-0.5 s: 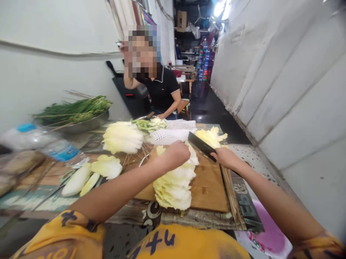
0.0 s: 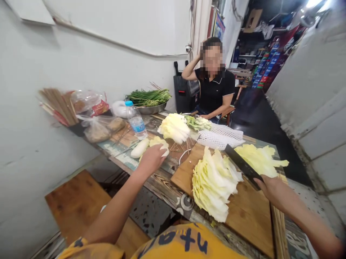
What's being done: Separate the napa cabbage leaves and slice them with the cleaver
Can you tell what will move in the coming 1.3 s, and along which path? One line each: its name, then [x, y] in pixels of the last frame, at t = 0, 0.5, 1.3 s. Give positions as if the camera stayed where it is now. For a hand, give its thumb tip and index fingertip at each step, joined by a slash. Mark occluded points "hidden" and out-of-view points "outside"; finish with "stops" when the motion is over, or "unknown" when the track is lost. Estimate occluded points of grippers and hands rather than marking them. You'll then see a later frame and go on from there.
cleaver with dark blade: [243, 165] [251, 168] [261, 170]
pale napa cabbage leaf: [159, 145] [161, 146] [249, 160]
left hand: [165, 156]/[168, 152] [160, 152]/[163, 151] [241, 166]/[239, 168]
right hand: [256, 181]/[263, 188] [266, 183]/[271, 190] [271, 183]/[272, 189]

